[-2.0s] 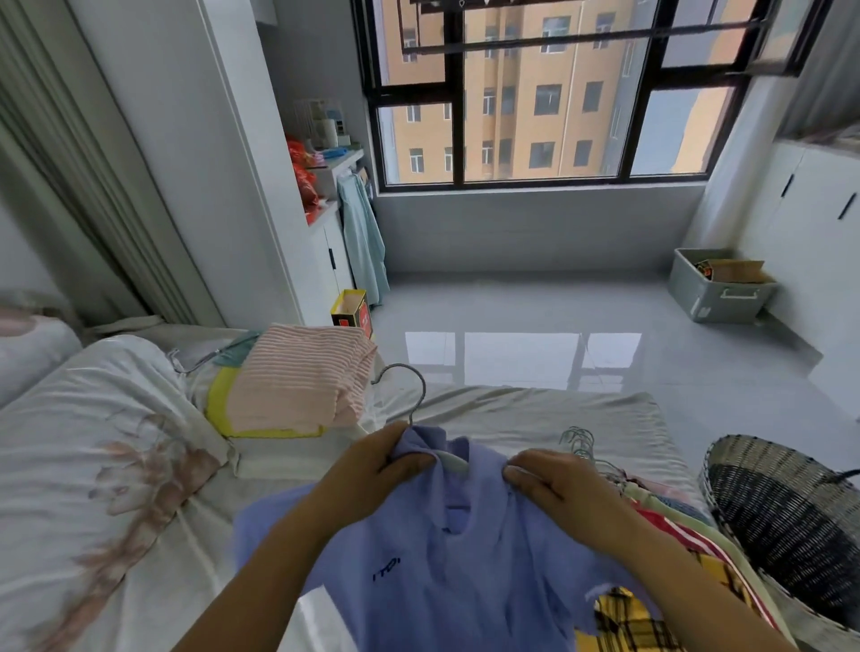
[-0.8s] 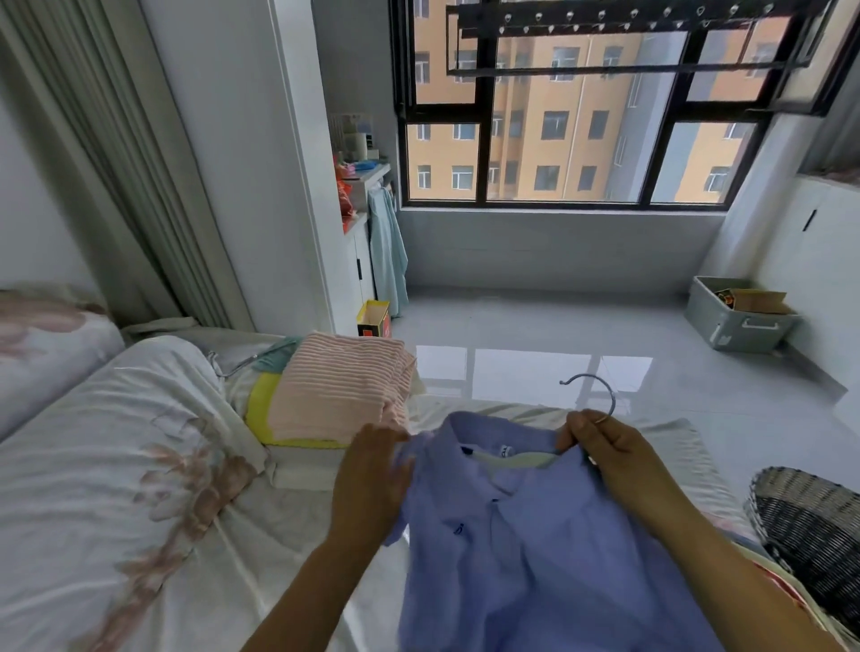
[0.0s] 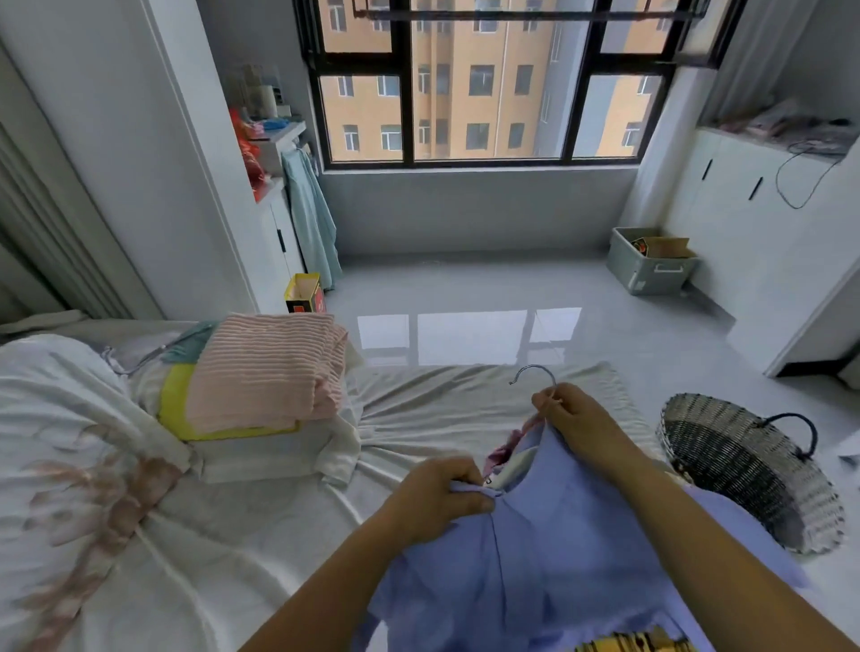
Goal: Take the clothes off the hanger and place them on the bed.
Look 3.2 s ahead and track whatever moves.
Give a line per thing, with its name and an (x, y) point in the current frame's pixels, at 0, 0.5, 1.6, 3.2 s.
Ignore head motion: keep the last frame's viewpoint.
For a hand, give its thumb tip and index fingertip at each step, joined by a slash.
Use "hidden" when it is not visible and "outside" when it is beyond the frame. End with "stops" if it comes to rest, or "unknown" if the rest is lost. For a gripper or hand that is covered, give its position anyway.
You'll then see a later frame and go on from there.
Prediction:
lavender-blue collared shirt: (558, 551) (540, 614) (526, 619) outside
white hanger with black grips: (517, 464) (524, 536) (492, 545) (364, 419)
left hand: (494, 505)/(470, 500) (514, 560)/(525, 556) (424, 569)/(403, 581) outside
right hand: (527, 394)/(534, 408) (515, 539)/(525, 569) (499, 532)/(504, 538) (389, 406)/(377, 407)

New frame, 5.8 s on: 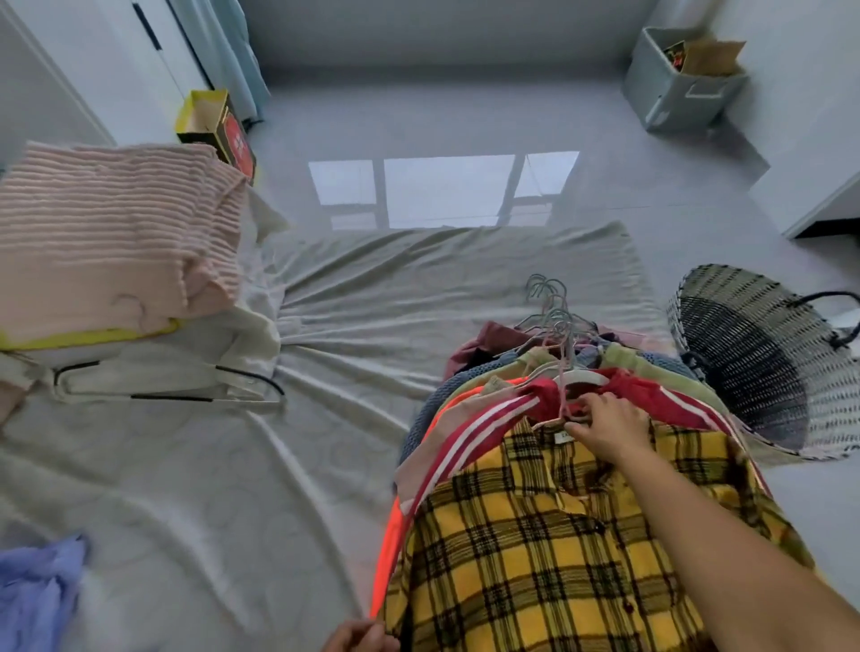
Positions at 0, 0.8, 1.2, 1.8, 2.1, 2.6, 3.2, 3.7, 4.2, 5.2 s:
yellow plaid shirt: (578, 551) (430, 643) outside outside outside outside outside outside outside (67, 608)
pink wire hanger: (564, 417) (317, 501) (2, 630) hidden hidden hidden hidden (158, 490) (137, 443) (163, 373)
left hand: (361, 603)/(362, 624) (259, 542)/(216, 526) outside outside outside outside outside outside outside (52, 624)/(48, 599)
right hand: (564, 421)/(576, 402) (293, 464)/(309, 447) outside/(220, 499) unknown

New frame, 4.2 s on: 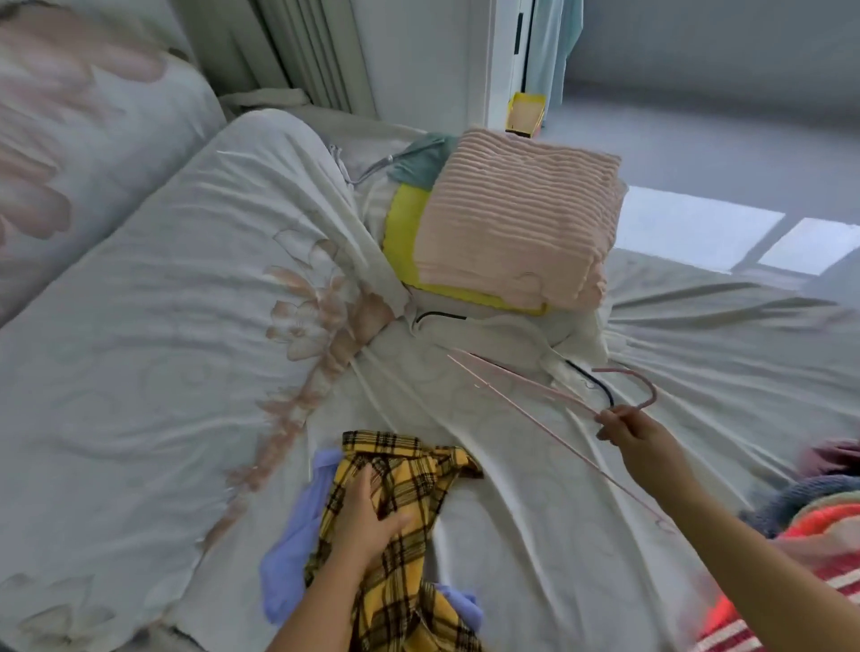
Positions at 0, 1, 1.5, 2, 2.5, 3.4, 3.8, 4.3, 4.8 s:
yellow plaid shirt: (390, 531) (379, 500) (374, 474) stops
pink wire hanger: (571, 417) (529, 349) stops
red jacket with white stripes: (806, 605) (806, 605) (806, 605) (806, 605) outside outside hidden hidden hidden
left hand: (412, 506)/(361, 459) (419, 520)/(389, 490) unknown
right hand: (603, 412)/(592, 424) (600, 470)/(609, 446) unknown

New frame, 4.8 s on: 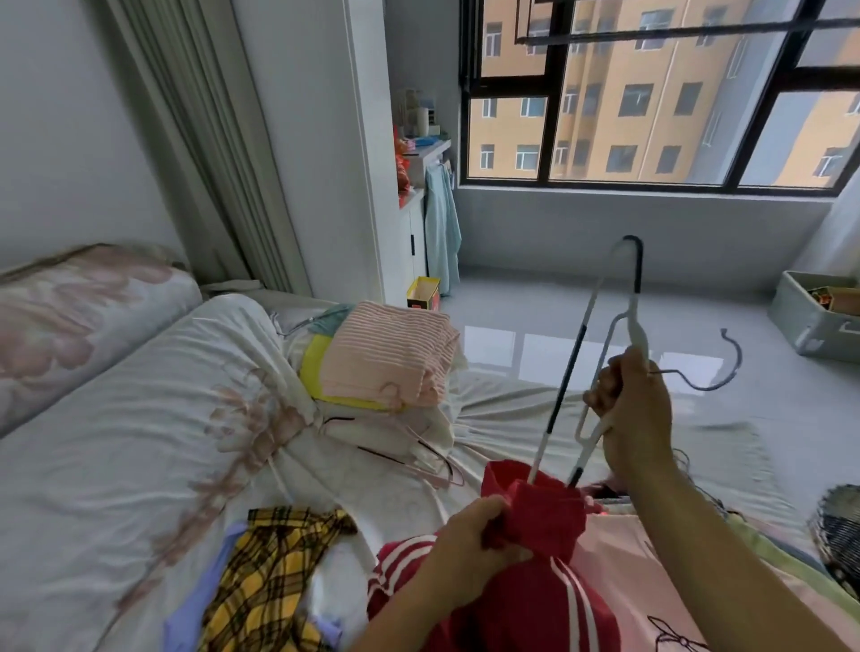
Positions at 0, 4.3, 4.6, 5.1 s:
red jacket with white stripes: (517, 571) (284, 548) stops
white hanger with black grips: (598, 370) (377, 443) stops
pale pink printed top: (658, 591) hidden (629, 563) (570, 535)
grey-green wire hanger: hidden hidden (639, 462) (607, 456)

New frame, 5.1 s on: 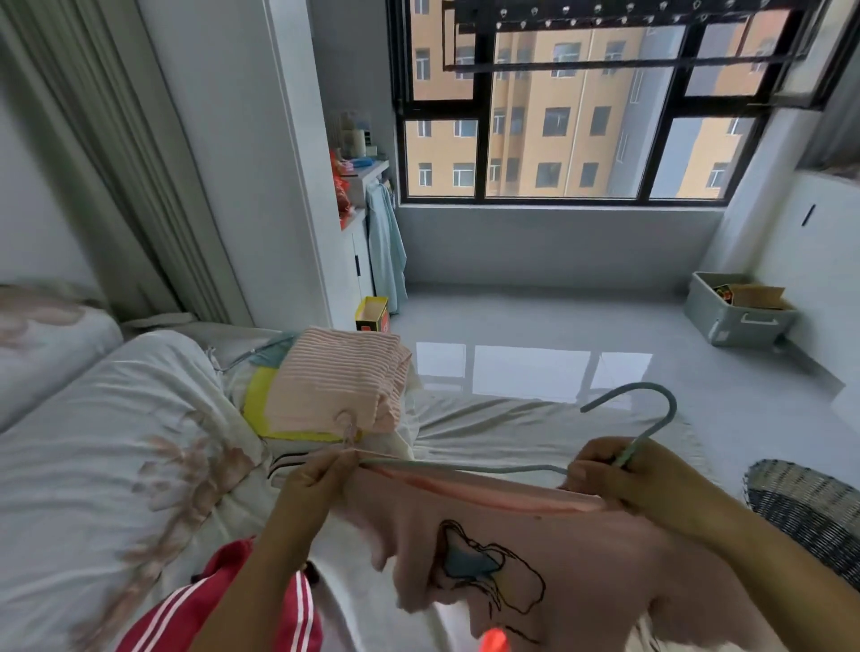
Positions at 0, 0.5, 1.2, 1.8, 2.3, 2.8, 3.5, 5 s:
pale pink printed top: (537, 558) (523, 565) (512, 639) outside (220, 637) hidden hidden (258, 621)
grey-green wire hanger: (564, 473) (601, 372) (594, 365) (536, 481) (406, 516) hidden hidden (349, 477)
left hand: (353, 455)/(372, 461) (417, 468)/(429, 489) (526, 574)/(528, 556) outside (235, 595)/(214, 572) unknown
right hand: (564, 466)/(571, 491) (666, 369)/(651, 389) (653, 341)/(654, 349) (523, 443)/(526, 451) (406, 494)/(395, 490) unknown

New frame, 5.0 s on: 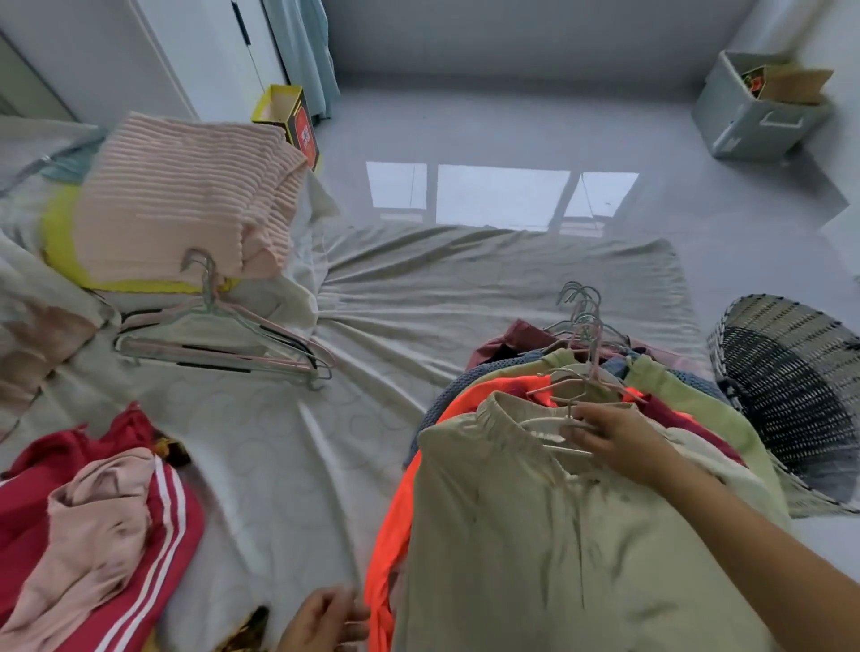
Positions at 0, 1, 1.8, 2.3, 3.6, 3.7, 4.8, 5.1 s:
beige drawstring trousers: hidden outside hidden hidden outside (21, 537) (151, 538) (151, 538)
white hanger with black grips: hidden (219, 552) outside (141, 393) (182, 345) (178, 345) (229, 352) (229, 352)

